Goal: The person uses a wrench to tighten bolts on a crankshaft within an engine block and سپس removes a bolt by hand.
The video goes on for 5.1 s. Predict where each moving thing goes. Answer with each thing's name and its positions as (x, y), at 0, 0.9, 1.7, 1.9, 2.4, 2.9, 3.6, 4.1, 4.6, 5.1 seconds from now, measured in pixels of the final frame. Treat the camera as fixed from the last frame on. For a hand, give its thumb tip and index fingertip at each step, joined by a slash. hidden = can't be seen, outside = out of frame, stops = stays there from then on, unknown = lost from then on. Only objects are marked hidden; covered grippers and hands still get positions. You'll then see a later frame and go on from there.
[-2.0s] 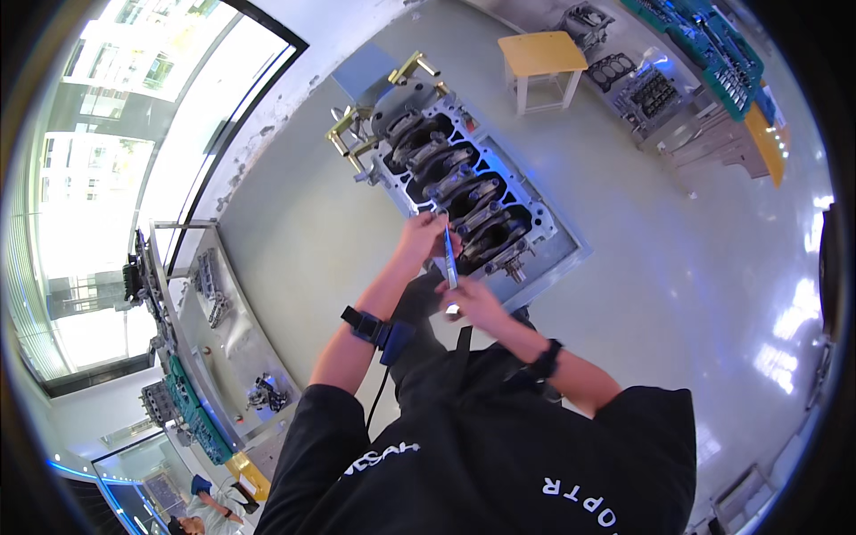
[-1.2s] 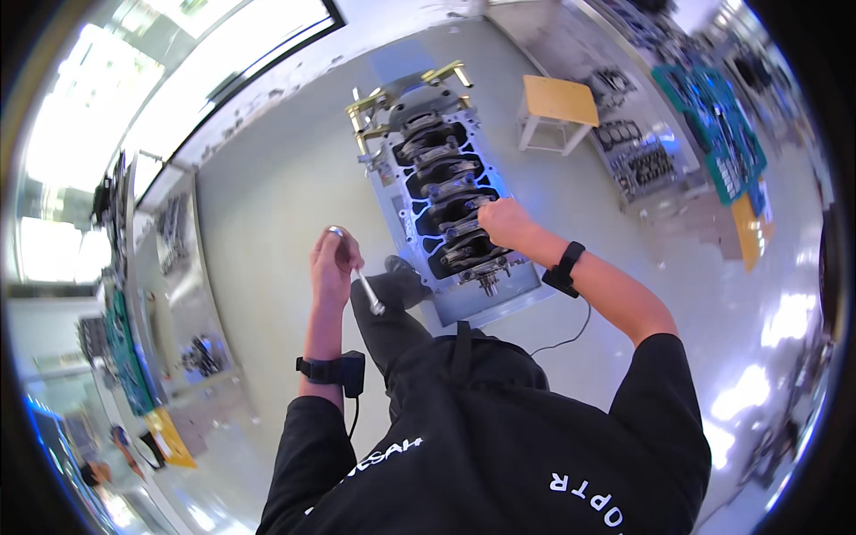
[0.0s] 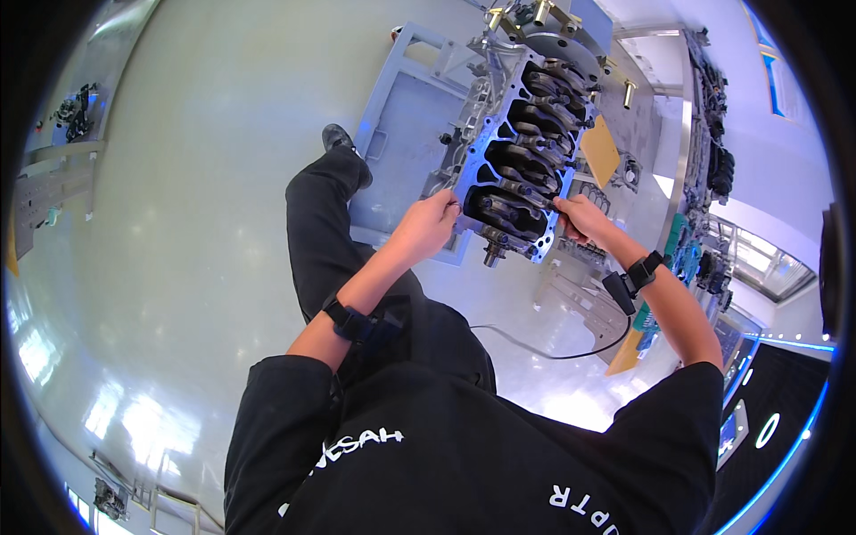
dark bearing cap bolt: (552, 205) (550, 207) (552, 205) (547, 205) (552, 206) (553, 208) (551, 205) (544, 205) (537, 200) (536, 200)
left hand: (458, 207)/(457, 208) (453, 207)/(451, 210) (452, 210)/(451, 212) (454, 211)/(452, 213) (458, 214)/(455, 215) (460, 213)/(458, 214) (460, 214)/(458, 215) (487, 215)/(487, 222) (481, 231)/(479, 238) (450, 227)/(451, 233)
right hand: (555, 207)/(565, 224) (553, 204)/(569, 210) (554, 207)/(573, 215) (556, 206)/(570, 218) (553, 211)/(570, 214) (552, 214)/(566, 210) (556, 213)/(569, 212) (549, 201)/(549, 223) (540, 200)/(543, 213) (540, 208)/(546, 209)

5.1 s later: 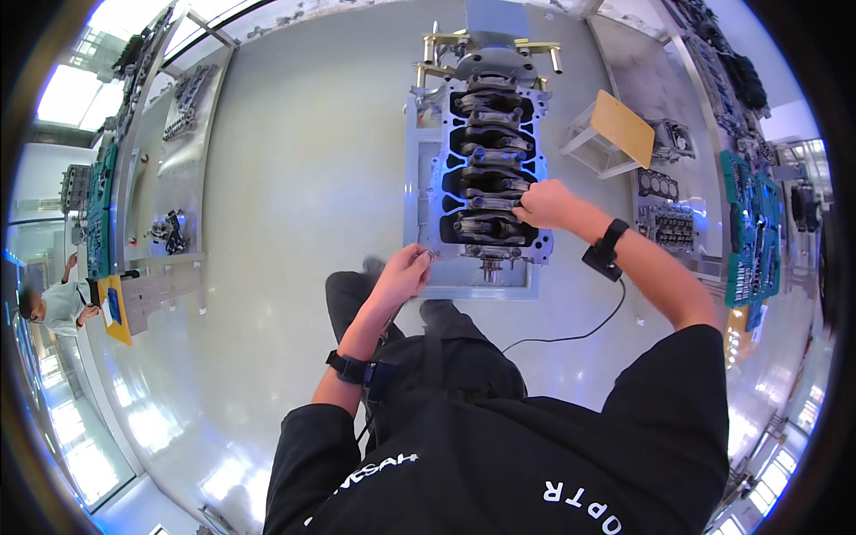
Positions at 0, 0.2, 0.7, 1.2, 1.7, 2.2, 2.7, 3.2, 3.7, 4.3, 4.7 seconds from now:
silver wrench: (405, 297) (426, 291) (542, 249) (537, 169) (527, 163) (492, 268) (534, 228) (513, 176) (536, 240) (531, 216) (510, 177)
left hand: (429, 253)/(435, 258) (446, 240)/(452, 246) (506, 222)/(506, 226) (498, 198)/(497, 205) (494, 211)/(489, 217) (493, 215)/(484, 216) (485, 207)/(490, 219) (497, 214)/(507, 228) (492, 210)/(498, 228) (489, 212)/(493, 223) (497, 213)/(498, 225)
right hand: (526, 211)/(539, 209) (506, 237)/(521, 239) (572, 261)/(567, 262) (558, 140)/(556, 151) (537, 148)/(545, 157) (487, 294)/(485, 304) (549, 234)/(541, 238) (526, 166)/(524, 155) (549, 251)/(553, 258) (544, 219)/(543, 223) (523, 167)/(520, 155)

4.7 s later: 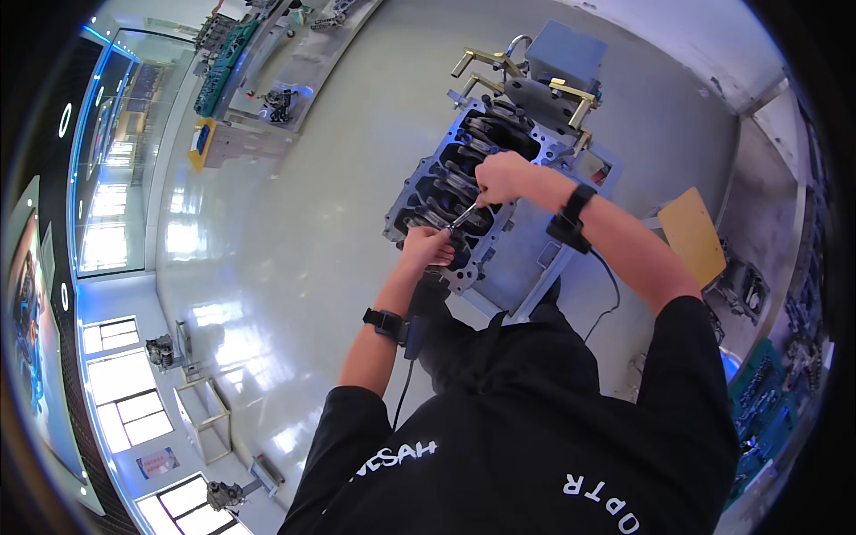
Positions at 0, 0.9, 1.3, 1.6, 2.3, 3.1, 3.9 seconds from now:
silver wrench: (475, 206) (455, 276) (484, 213) (481, 200) (433, 274) (479, 207) (439, 272)
right hand: (482, 203)/(494, 191) (452, 296)/(456, 304) (495, 210)/(501, 200) (491, 192)/(507, 188) (420, 287)/(416, 295) (478, 207)/(497, 195) (427, 284)/(424, 288)

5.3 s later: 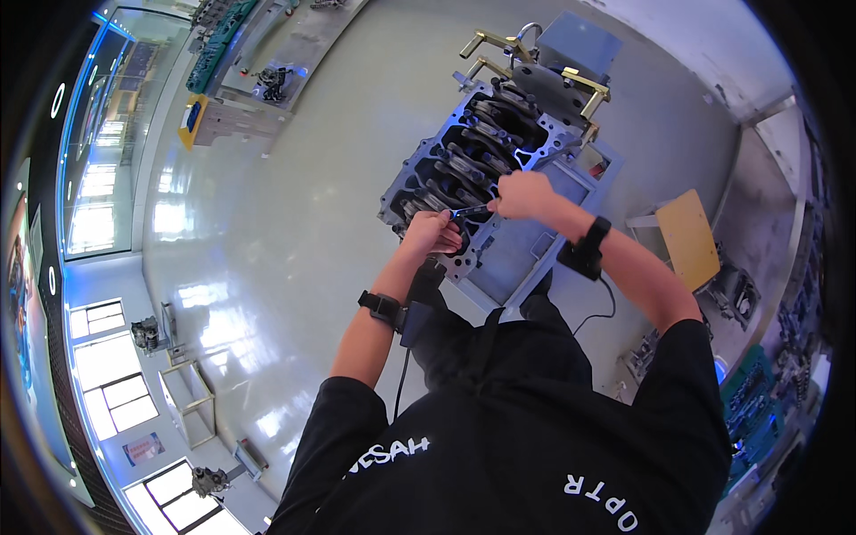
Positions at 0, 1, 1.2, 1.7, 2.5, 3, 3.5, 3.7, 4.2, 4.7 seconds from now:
silver wrench: (487, 207) (481, 194) (470, 188) (481, 193) (433, 260) (490, 226) (491, 192) (487, 250) (453, 262) (488, 191)
right hand: (492, 216)/(511, 211) (489, 190)/(505, 178) (481, 180)/(488, 161) (490, 188)/(504, 172) (437, 267)/(435, 277) (493, 243)/(498, 247) (500, 184)/(514, 184) (496, 243)/(508, 254) (445, 284)/(446, 296) (495, 188)/(513, 186)

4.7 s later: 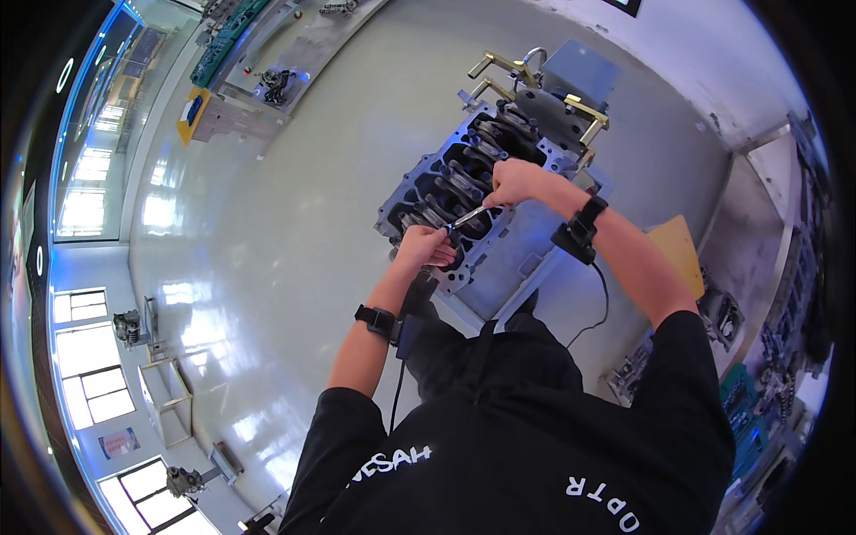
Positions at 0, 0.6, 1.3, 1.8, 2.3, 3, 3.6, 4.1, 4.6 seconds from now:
silver wrench: (483, 209) (440, 270) (484, 228) (483, 218) (427, 270) (479, 198) (478, 211) (428, 266) (481, 224)
right hand: (491, 206)/(508, 205) (439, 288)/(441, 303) (491, 229)/(502, 227) (492, 223)/(509, 225) (416, 282)/(414, 292) (492, 197)/(504, 187) (487, 209)/(504, 200) (408, 280)/(402, 285) (488, 223)/(504, 217)

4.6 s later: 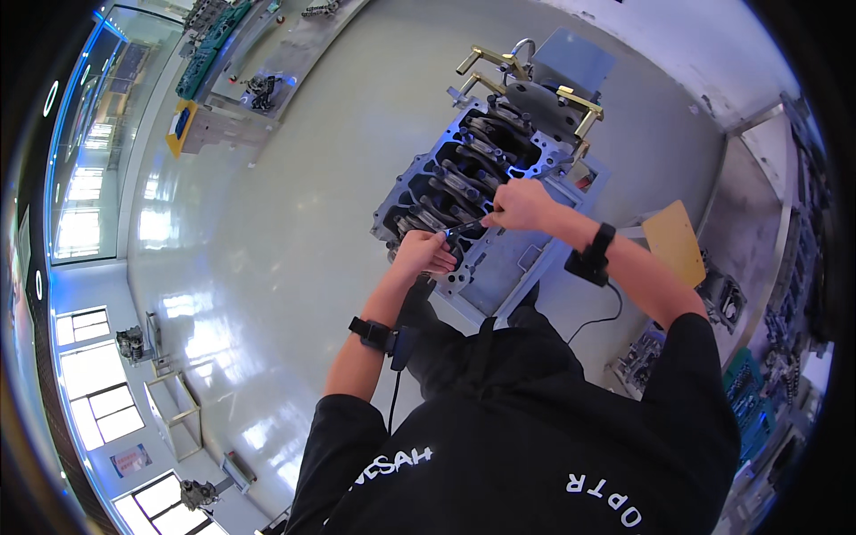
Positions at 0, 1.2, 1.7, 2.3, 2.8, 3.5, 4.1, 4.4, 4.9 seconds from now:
silver wrench: (481, 222) (483, 239) (479, 211) (447, 278) (481, 213) (427, 274) (486, 213) (475, 208) (463, 273)
right hand: (488, 221)/(505, 213) (488, 246)/(497, 249) (488, 212)/(509, 213) (443, 292)/(443, 299) (487, 208)/(507, 201) (414, 290)/(410, 296) (492, 211)/(509, 207) (488, 202)/(508, 198) (458, 283)/(466, 299)

